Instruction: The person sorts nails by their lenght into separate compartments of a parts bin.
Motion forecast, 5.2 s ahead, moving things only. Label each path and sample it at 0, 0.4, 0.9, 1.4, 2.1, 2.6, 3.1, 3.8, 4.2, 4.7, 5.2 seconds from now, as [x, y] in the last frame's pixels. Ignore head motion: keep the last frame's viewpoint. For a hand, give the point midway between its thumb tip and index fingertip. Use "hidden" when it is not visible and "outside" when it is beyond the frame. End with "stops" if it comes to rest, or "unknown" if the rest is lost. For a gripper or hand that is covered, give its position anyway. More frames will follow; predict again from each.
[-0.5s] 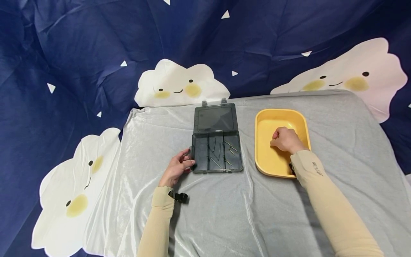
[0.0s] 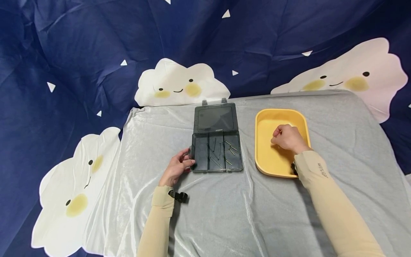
small brass-colored nail: [274, 138] [276, 133] [276, 129] [274, 129] [266, 130] [255, 137] [244, 146] [237, 153] [235, 157] [234, 162] [234, 162]
right hand: [279, 139] [279, 135] [279, 132] [278, 130] [270, 132] [260, 136] [250, 143] [243, 153] [243, 154] [242, 145] [240, 132]

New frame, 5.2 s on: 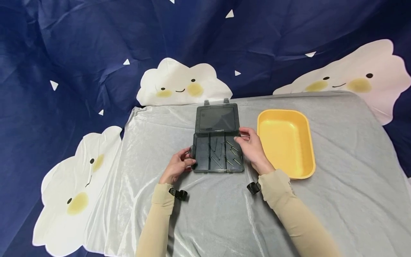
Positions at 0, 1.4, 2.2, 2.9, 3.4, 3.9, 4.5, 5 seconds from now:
translucent gray hinged parts bin lid: [217, 118] [217, 118] [216, 113] [215, 112] [215, 115] [214, 120] [215, 129] [215, 136]
left hand: [198, 154] [200, 129] [201, 128] [199, 128] [200, 124] [197, 116] [201, 128] [206, 145]
right hand: [242, 133] [244, 126] [243, 125] [243, 123] [242, 115] [239, 108] [232, 126] [229, 145]

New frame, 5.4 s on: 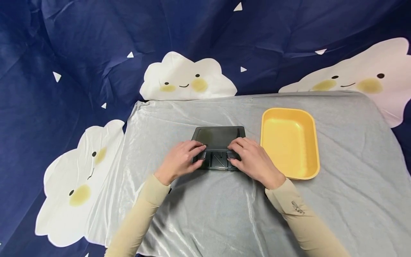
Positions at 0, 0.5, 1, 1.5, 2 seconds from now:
translucent gray hinged parts bin lid: [218, 138] [219, 144] [219, 147] stops
left hand: [209, 152] [211, 161] [211, 167] [211, 170] [215, 166]
right hand: [234, 153] [235, 162] [236, 167] stops

